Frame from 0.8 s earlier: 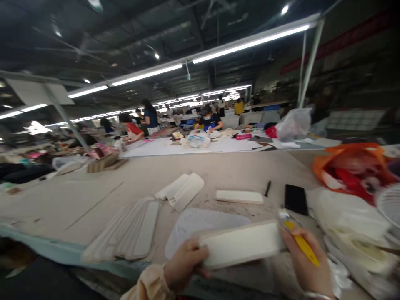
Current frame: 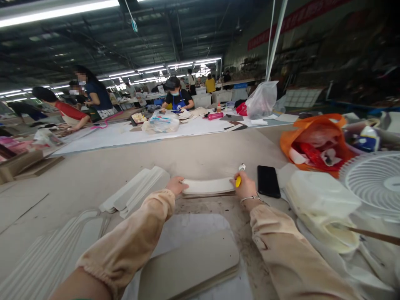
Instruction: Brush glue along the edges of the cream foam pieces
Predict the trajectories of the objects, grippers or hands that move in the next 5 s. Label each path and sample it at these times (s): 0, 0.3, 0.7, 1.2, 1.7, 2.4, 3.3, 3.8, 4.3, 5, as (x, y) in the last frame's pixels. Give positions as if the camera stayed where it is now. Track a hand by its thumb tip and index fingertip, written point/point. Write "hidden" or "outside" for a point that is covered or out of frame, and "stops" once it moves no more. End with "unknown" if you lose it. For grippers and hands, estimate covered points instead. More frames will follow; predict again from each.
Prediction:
yellow-handled glue brush: (239, 177) (242, 179) (222, 223) outside outside outside outside outside outside outside
cream foam piece with cardboard backing: (208, 185) (209, 186) (212, 192) stops
left hand: (188, 187)/(186, 182) (187, 187)/(184, 185) (196, 222)/(201, 208) outside unknown
right hand: (232, 180)/(235, 179) (233, 182)/(236, 180) (219, 235)/(212, 238) outside outside outside outside outside outside unknown

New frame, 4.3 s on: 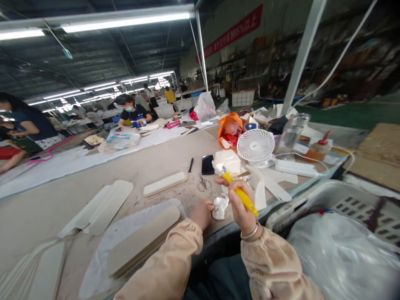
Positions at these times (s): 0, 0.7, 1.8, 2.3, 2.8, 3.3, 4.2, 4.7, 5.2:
yellow-handled glue brush: (236, 189) (247, 183) (228, 181) (224, 184) (222, 186) (245, 177) (244, 177) (247, 177) (256, 190)
right hand: (231, 190)/(231, 190) (263, 179)/(258, 186) (247, 181)/(240, 183) (241, 183)/(234, 185) (240, 183)/(233, 187) (258, 180)/(254, 183) (258, 176)/(254, 179) (261, 179)/(257, 181) (264, 182)/(265, 187)

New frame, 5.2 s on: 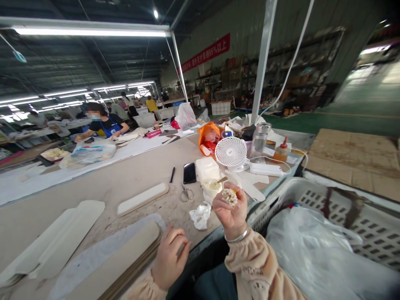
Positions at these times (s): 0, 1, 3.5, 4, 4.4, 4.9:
yellow-handled glue brush: (230, 196) (234, 208) hidden hidden hidden (215, 201)
left hand: (186, 241)/(188, 246) (177, 256)/(189, 250) (215, 210)/(224, 209) (209, 206)/(219, 208) (200, 205)/(206, 210) (184, 210)/(188, 214)
right hand: (236, 188)/(237, 192) (237, 192)/(237, 201) unknown

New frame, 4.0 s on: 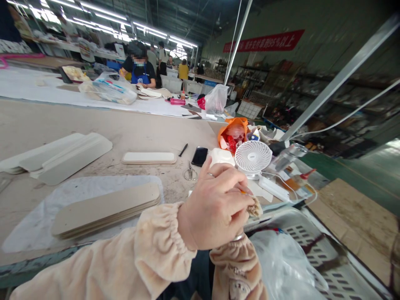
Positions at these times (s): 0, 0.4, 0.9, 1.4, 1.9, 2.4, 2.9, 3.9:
yellow-handled glue brush: hidden hidden (232, 195) (239, 197) (249, 199) (251, 200) (256, 203) (245, 193)
left hand: (244, 200)/(252, 207) (232, 194)/(235, 202) (214, 191)/(215, 196) (195, 175)/(197, 180) (210, 188)/(209, 190) (205, 190)/(209, 191) (193, 207)/(194, 208) (196, 205)/(196, 195)

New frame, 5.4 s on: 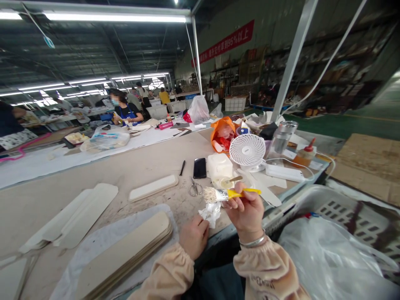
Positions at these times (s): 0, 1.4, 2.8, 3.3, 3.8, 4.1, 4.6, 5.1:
yellow-handled glue brush: (231, 193) (233, 179) hidden (102, 252) (101, 254) (134, 231) (154, 215) (98, 260)
left hand: (206, 226)/(207, 229) (144, 280)/(152, 281) outside/(69, 281) (98, 299)/(76, 265) (97, 299)/(74, 264) (98, 295)/(75, 262) (98, 295)/(76, 262) (97, 299)/(75, 262)
right hand: (244, 192)/(241, 194) (227, 175)/(231, 182) unknown

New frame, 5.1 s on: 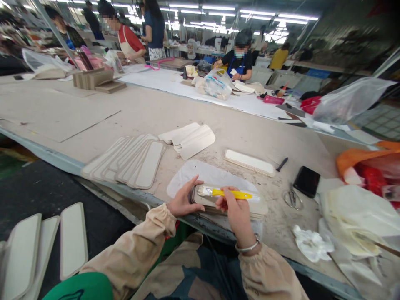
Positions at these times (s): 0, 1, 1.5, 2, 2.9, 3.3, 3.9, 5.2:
yellow-handled glue brush: (223, 193) (288, 212) (288, 211) (336, 217) (364, 227) (335, 217) (301, 205) (271, 197)
thin cream foam strip: (196, 142) (196, 142) (196, 142) (196, 142) (196, 142) (208, 174) (237, 191) (225, 196)
left hand: (203, 210)/(197, 175) (203, 205)/(197, 174) (203, 207)/(198, 176) (188, 176)/(185, 176) (185, 153)/(183, 156) (212, 170)/(208, 165) (219, 182)/(214, 178) (200, 193)/(199, 186)
right hand: (225, 187)/(221, 191) (290, 206)/(283, 215) (292, 208)/(287, 213) (349, 218)/(340, 216) (367, 220)/(351, 215) unknown

